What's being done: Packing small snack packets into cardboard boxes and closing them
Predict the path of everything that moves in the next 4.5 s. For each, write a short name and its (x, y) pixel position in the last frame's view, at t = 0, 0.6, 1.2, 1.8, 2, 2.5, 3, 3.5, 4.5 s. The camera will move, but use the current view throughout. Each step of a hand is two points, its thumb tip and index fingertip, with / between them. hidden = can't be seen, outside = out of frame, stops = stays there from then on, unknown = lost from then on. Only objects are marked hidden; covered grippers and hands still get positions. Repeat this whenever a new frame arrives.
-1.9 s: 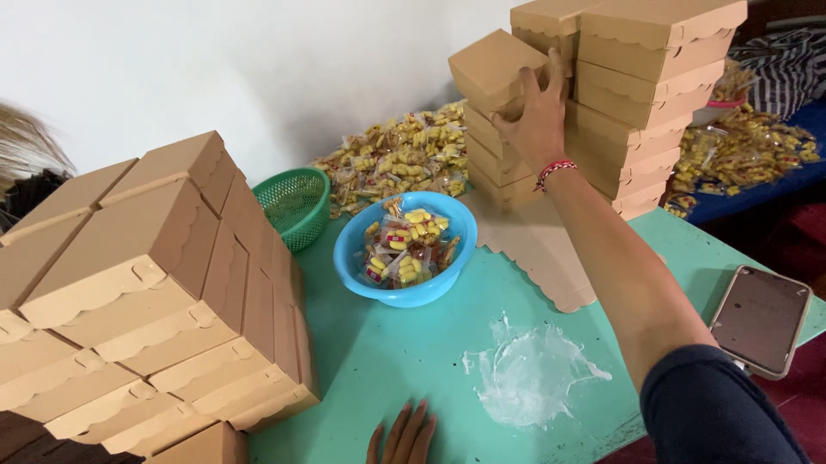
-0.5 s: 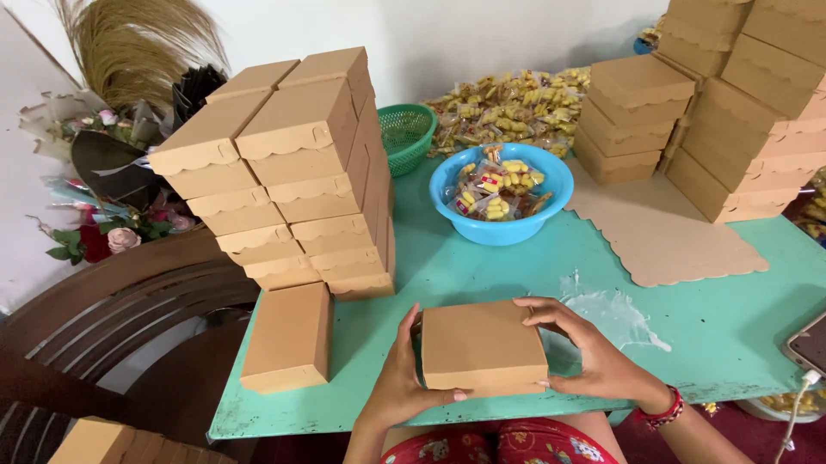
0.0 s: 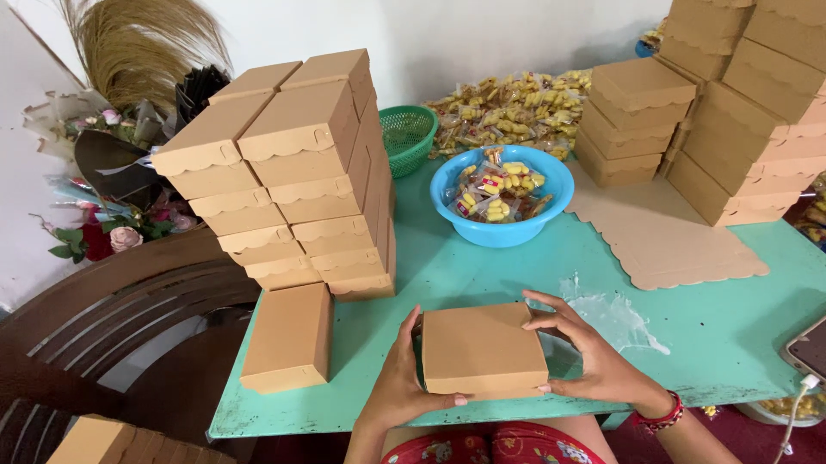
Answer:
brown cardboard box with scalloped lid: (484, 349) (485, 350) (487, 350) (483, 352) (483, 351) (487, 352) (487, 330) stops
left hand: (465, 401)/(416, 304) (466, 403)/(416, 306) (465, 401)/(419, 305) (462, 402)/(418, 307) (462, 402)/(416, 307) (462, 403)/(425, 310) (465, 404)/(422, 310) (467, 409)/(413, 305) (410, 307)/(427, 302)
right hand: (536, 385)/(521, 331) (537, 389)/(521, 323) (542, 390)/(521, 314) (545, 379)/(514, 312) (540, 366)/(515, 313) (542, 325)/(521, 303) (544, 285)/(529, 288) (531, 286)/(531, 258) (540, 285)/(526, 286)

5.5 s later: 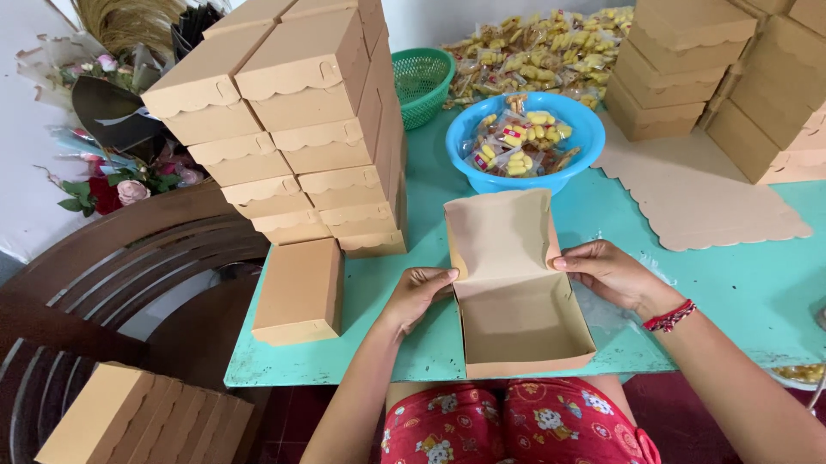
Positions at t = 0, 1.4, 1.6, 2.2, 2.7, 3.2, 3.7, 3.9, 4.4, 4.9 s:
left hand: (457, 272)/(464, 273) (452, 252)/(465, 264) (441, 235)/(464, 251) (461, 237)/(468, 240) (447, 324)/(435, 255) (483, 371)/(458, 277) (495, 365)/(470, 280) (492, 368)/(469, 281) (484, 377)/(453, 273) (484, 375)/(456, 272)
right hand: (554, 264)/(549, 262) (556, 252)/(548, 258) (560, 237)/(545, 247) (560, 237)/(560, 245) (586, 229)/(572, 223) (490, 301)/(470, 307) (490, 317)/(453, 308) (489, 313)/(453, 304) (486, 277)/(475, 269) (463, 273)/(466, 269)

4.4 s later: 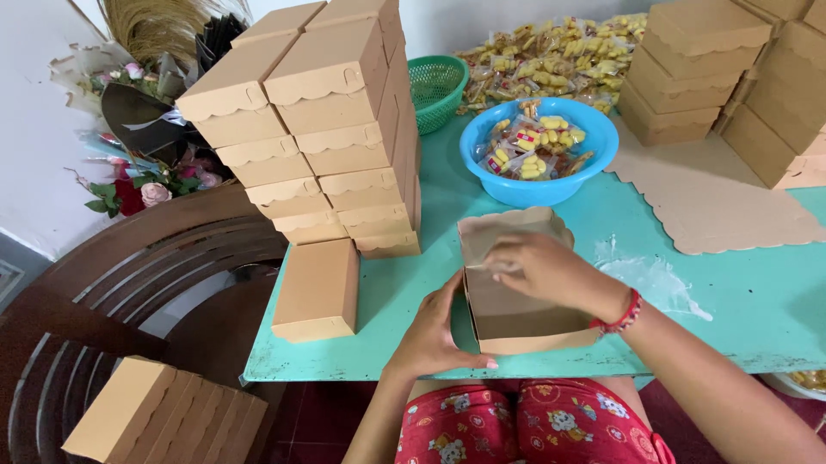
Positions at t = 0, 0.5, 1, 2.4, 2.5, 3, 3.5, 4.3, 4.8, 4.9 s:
right hand: (497, 277)/(486, 270) (474, 273)/(477, 270) (473, 274)/(472, 271) (492, 271)/(499, 272) (497, 272)/(508, 273) (507, 268)/(519, 271) (522, 267)/(527, 269) (546, 262)/(556, 266) (557, 258)/(563, 258) (559, 260)/(564, 258)

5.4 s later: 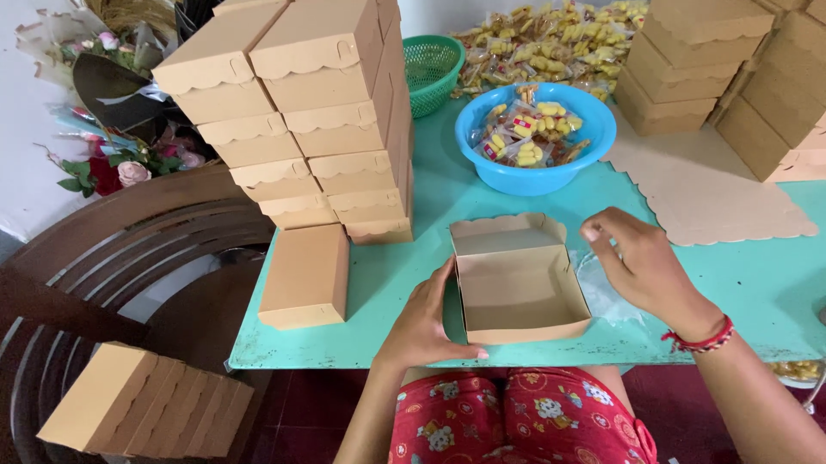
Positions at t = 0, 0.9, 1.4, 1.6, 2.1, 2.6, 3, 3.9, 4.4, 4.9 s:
brown cardboard box with scalloped lid: (518, 281) (518, 282) (515, 282) (516, 280) (515, 277) (519, 264) stops
clear packet of short yellow snacks: (527, 153) (527, 153) (527, 153) (527, 153) (527, 153) (527, 153) (522, 157) (517, 171) (508, 265) (493, 271)
left hand: (485, 357)/(452, 257) (481, 352)/(455, 259) (483, 357)/(453, 257) (485, 352)/(455, 260) (485, 347)/(453, 257) (489, 338)/(460, 245) (445, 214)/(420, 206) (454, 201)/(459, 186) (455, 206)/(468, 189) (463, 209)/(470, 190)
right hand: (586, 234)/(583, 241) (587, 325)/(580, 300) (608, 331)/(583, 246) (587, 307)/(583, 243) (583, 254)/(577, 224) (507, 156)/(525, 136) (539, 138)/(532, 117) (527, 159)/(525, 149) (521, 241)/(500, 235) (510, 273)/(501, 261)

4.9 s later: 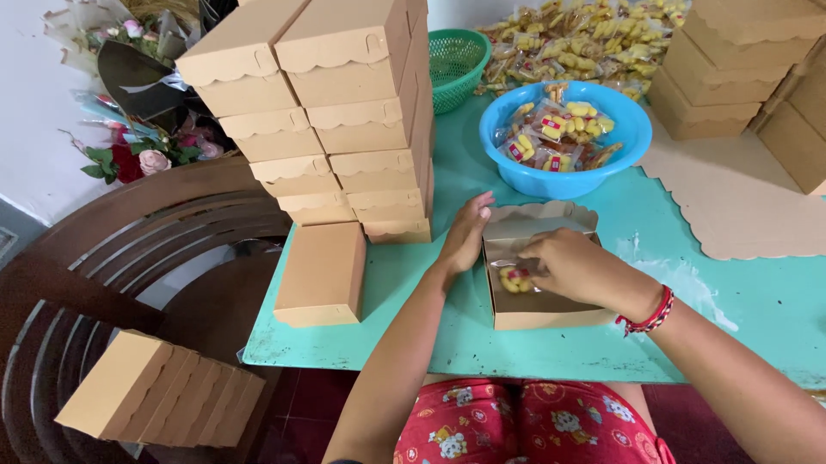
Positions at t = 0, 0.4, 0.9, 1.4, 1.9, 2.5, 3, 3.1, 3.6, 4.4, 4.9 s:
clear packet of golden stick snacks: (600, 156) (600, 156) (600, 156) (600, 156) (600, 156) (595, 152) (599, 124) (600, 123) (589, 127) (591, 118) (587, 135)
right hand: (533, 279)/(523, 267) (536, 290)/(523, 275) (528, 288)/(519, 279) (518, 287)/(511, 273) (576, 113)/(575, 123) (605, 158)/(590, 158) (605, 121)/(603, 120) (606, 122)/(608, 122) (607, 127)/(598, 114) (605, 129)/(620, 120) (590, 150)/(596, 94)

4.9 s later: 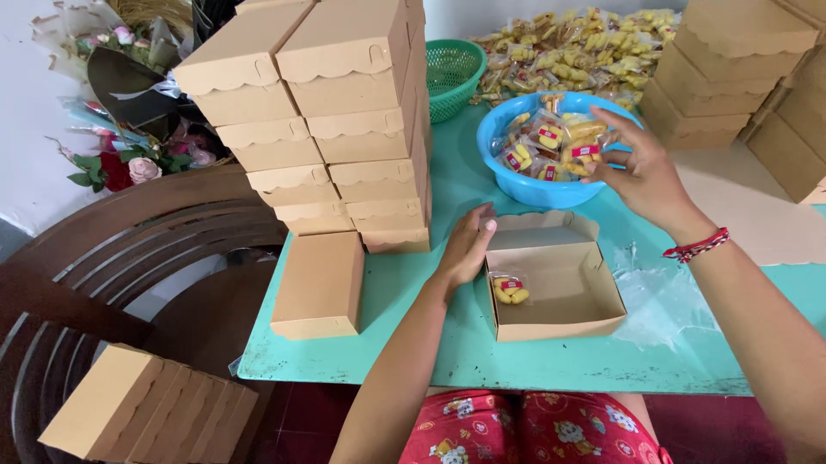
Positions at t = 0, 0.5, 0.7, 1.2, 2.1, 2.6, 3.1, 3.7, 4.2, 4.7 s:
clear packet of golden stick snacks: (585, 148) (590, 146) (590, 152) (555, 190) (551, 239) (548, 246) (540, 277) (542, 287) (550, 292) (548, 292)
right hand: (588, 164)/(594, 108) (580, 184)/(603, 116) (580, 185)/(603, 122) (547, 222)/(558, 162) (557, 271)/(551, 218) (558, 276)/(549, 223) (555, 315)/(543, 257) (552, 320)/(549, 269) (567, 315)/(552, 275) (566, 314)/(551, 274)

